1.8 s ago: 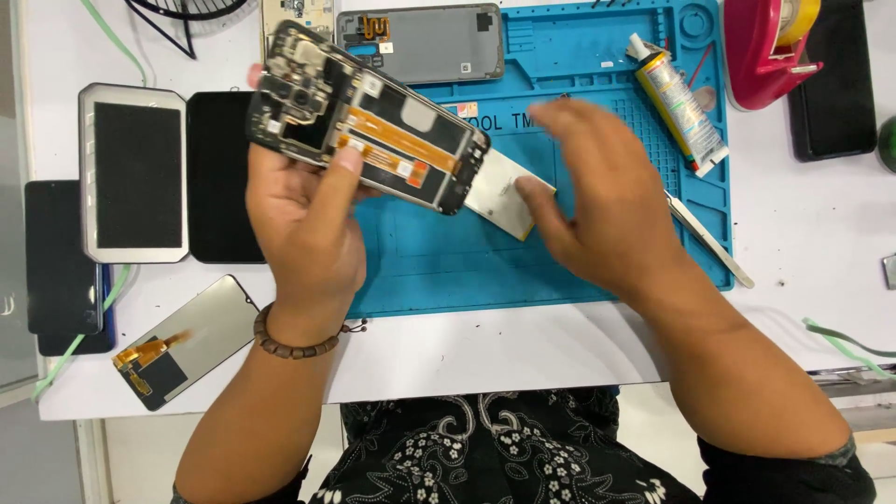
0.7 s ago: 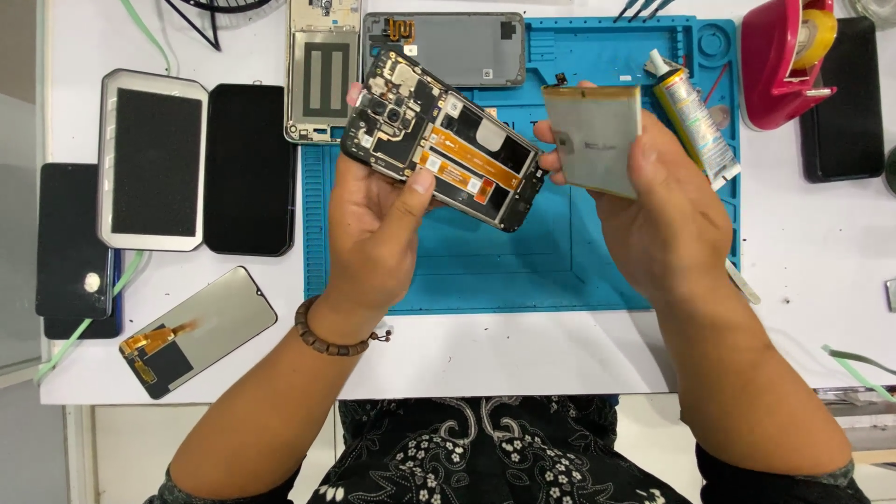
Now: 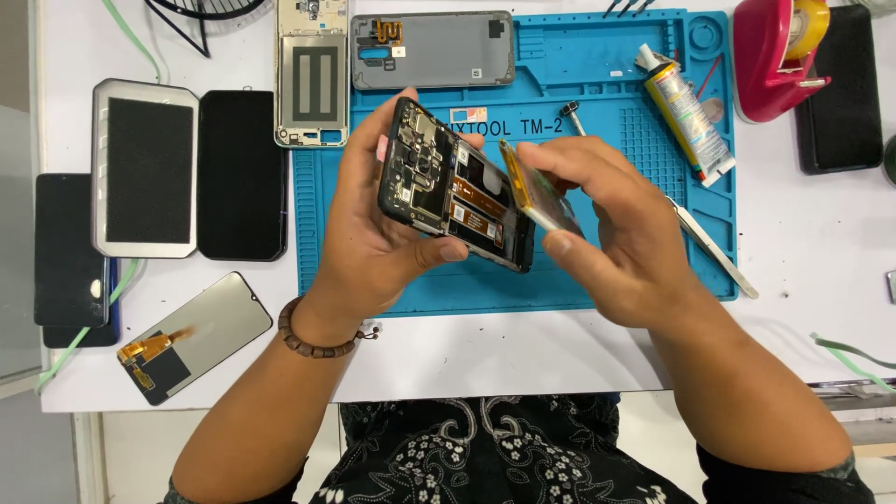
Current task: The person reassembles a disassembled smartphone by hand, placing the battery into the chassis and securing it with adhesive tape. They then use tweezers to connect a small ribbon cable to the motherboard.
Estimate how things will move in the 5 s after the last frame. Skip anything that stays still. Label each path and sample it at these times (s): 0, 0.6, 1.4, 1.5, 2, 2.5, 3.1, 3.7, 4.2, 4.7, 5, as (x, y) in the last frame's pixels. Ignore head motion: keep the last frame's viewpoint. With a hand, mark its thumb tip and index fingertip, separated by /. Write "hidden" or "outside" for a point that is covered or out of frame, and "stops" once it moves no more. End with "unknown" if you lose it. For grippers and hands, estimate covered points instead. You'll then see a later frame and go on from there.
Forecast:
open black smartphone chassis: (456, 186) (467, 206) (472, 215) (472, 215) (475, 221) (468, 216) (463, 207) (444, 194) (464, 177) (493, 219) (499, 227)
silver phone battery with yellow edges: (540, 195) (517, 239) (512, 245) (512, 245) (509, 253) (507, 244) (497, 230) (485, 219) (492, 204) (516, 257) (522, 261)
left hand: (460, 245)/(407, 102) (467, 270)/(449, 132) (473, 281)/(456, 142) (474, 279)/(455, 146) (475, 284)/(451, 155) (468, 284)/(460, 150) (460, 283)/(447, 134) (438, 259)/(413, 111) (456, 217)/(409, 125) (472, 245)/(490, 197) (478, 250)/(498, 207)
right hand: (552, 227)/(527, 154) (504, 272)/(495, 178) (499, 279)/(486, 189) (500, 278)/(486, 188) (497, 283)/(485, 197) (495, 279)/(489, 189) (497, 276)/(481, 200) (477, 280)/(475, 185) (492, 249)/(535, 132) (527, 206)/(521, 225) (535, 202)/(537, 229)

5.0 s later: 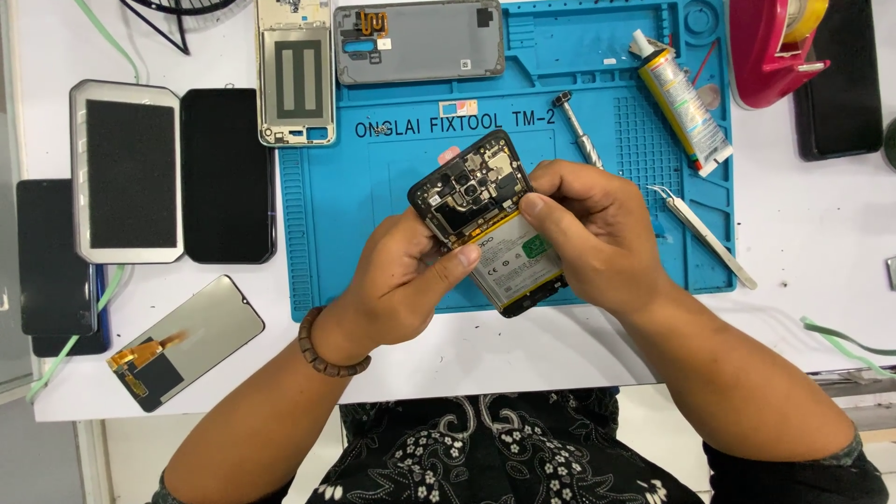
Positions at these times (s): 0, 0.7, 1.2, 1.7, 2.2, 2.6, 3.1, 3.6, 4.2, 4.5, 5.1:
open black smartphone chassis: (491, 224) (501, 232) (467, 191) (463, 186) (446, 150) (451, 209) (442, 237) (461, 243) stops
silver phone battery with yellow edges: (515, 259) (518, 267) (497, 221) (495, 207) (480, 180) (480, 227) (465, 245) (477, 248) stops
left hand: (469, 249)/(490, 204) (483, 259)/(484, 180) (457, 225)/(450, 156) (460, 220)/(455, 159) (445, 198)/(426, 134) (431, 245)/(397, 148) (429, 301)/(417, 222) (431, 296)/(416, 221) (431, 295)/(419, 223) (432, 294)/(420, 224) (496, 318)/(496, 267)
right hand: (527, 198)/(530, 226) (520, 207)/(523, 212) (467, 251)/(483, 166) (481, 248)/(458, 192) (461, 241)/(483, 163) (480, 294)/(466, 228) (474, 296)/(451, 252) (625, 152)/(642, 103) (816, 41)/(812, 52) (808, 45)/(807, 46) (829, 46)/(828, 42)

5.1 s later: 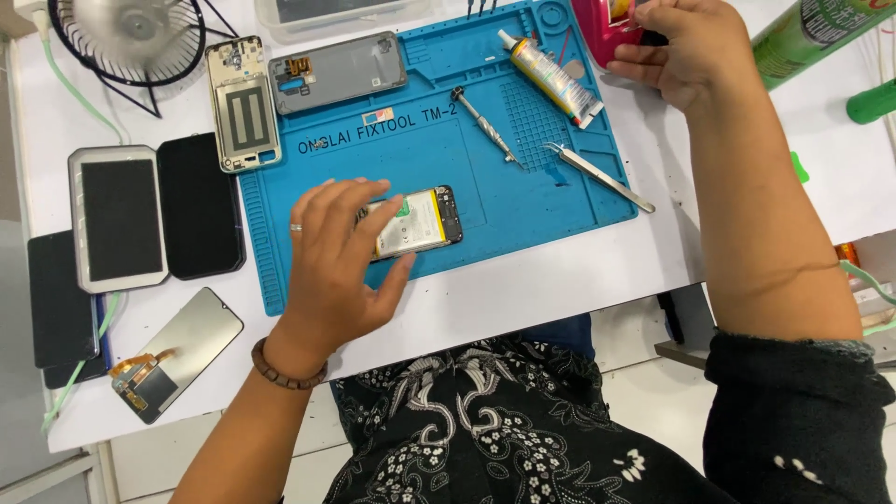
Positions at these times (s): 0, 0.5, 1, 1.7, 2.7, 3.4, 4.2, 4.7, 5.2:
left hand: (413, 251)/(399, 204) (596, 98)/(620, 26) (603, 89)/(639, 34) (418, 186)/(425, 158) (401, 245)/(416, 228) (410, 250)/(417, 227) (267, 230)/(280, 218) (366, 266)/(352, 231) (376, 271)/(355, 240)
right hand: (637, 9)/(640, 8) (637, 37)/(634, 48) (629, 45)/(613, 57) (462, 210)/(471, 221) (437, 221)/(448, 235) (442, 232)/(473, 219) (443, 234)/(471, 220) (457, 226)/(468, 220) (460, 228)/(466, 222)

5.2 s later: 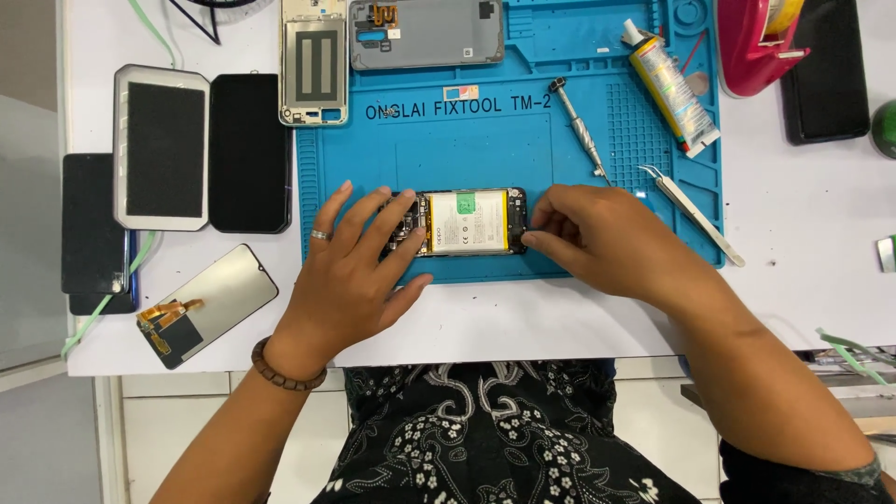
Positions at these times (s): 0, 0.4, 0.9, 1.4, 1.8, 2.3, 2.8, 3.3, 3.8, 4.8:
left hand: (433, 272)/(418, 235) (443, 275)/(425, 239) (577, 253)/(579, 197) (757, 114)/(803, 15) (734, 121)/(807, 35) (732, 98)/(791, 55) (744, 103)/(814, 30) (617, 199)/(622, 173) (550, 173)/(548, 165) (541, 219)/(539, 189)
right hand: (530, 242)/(537, 235) (777, 96)/(780, 104) (787, 40)/(790, 54) (782, 31)/(800, 57) (785, 81)/(785, 104) (766, 88)/(754, 108) (778, 108)/(767, 117) (623, 214)/(615, 220) (688, 211)/(688, 190) (855, 387)/(834, 388)

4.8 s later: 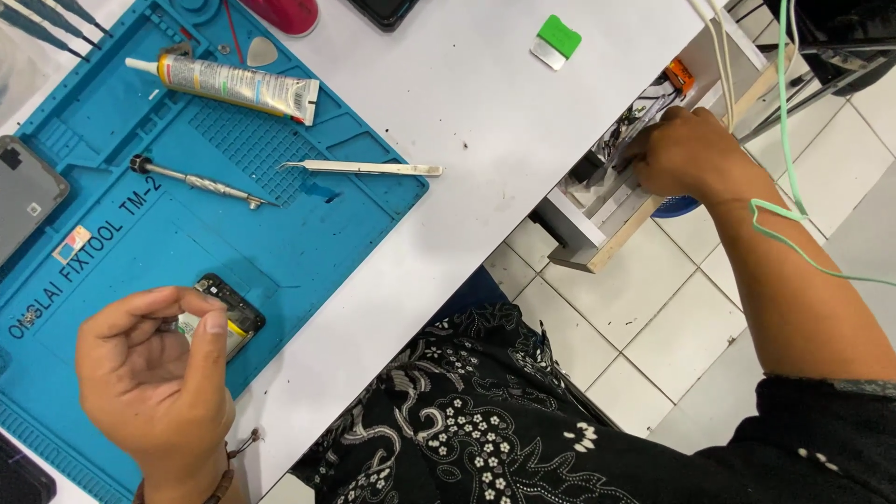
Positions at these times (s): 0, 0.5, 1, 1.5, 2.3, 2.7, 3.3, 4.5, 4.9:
curved metal tweezers: (364, 168) (364, 168) (364, 168) (364, 168) (509, 127) (705, 192) hidden (224, 249) (222, 252)
left hand: (208, 310)/(165, 296) (211, 310)/(167, 294) (215, 310)/(170, 291) (207, 310)/(168, 288) (206, 307)/(164, 289) (216, 303)/(178, 282) (221, 314)/(177, 288) (75, 343)/outside (85, 341)/(11, 298)
right hand: (646, 162)/(643, 169) (650, 172)/(632, 167) (660, 184)/(669, 188) (703, 134)/(706, 127) (546, 143)/(553, 139) (741, 185)/(738, 178) (703, 151)/(689, 138) (122, 290)/(114, 283) (117, 296)/(109, 286)

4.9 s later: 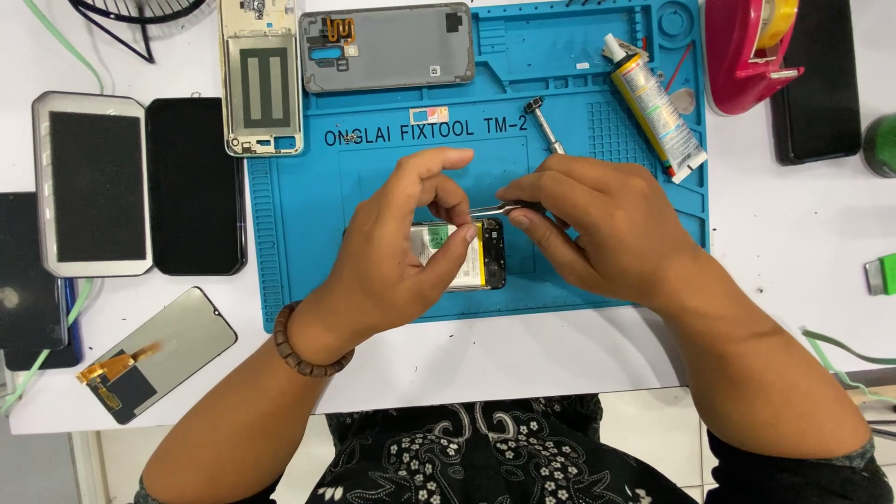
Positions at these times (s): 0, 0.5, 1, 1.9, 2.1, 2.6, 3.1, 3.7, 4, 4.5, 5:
left hand: (474, 227)/(468, 160) (474, 226)/(470, 158) (469, 217)/(473, 197) (473, 217)/(478, 214) (471, 217)/(474, 210) (471, 216)/(476, 213) (471, 217)/(474, 210) stops
right hand: (512, 212)/(504, 196) (512, 207)/(517, 202) (510, 205)/(514, 197) (509, 201)/(517, 201) (502, 216)/(491, 191) (505, 203)/(500, 187) (507, 198)/(495, 189) (509, 194)/(501, 186) (511, 199)/(502, 190) stops

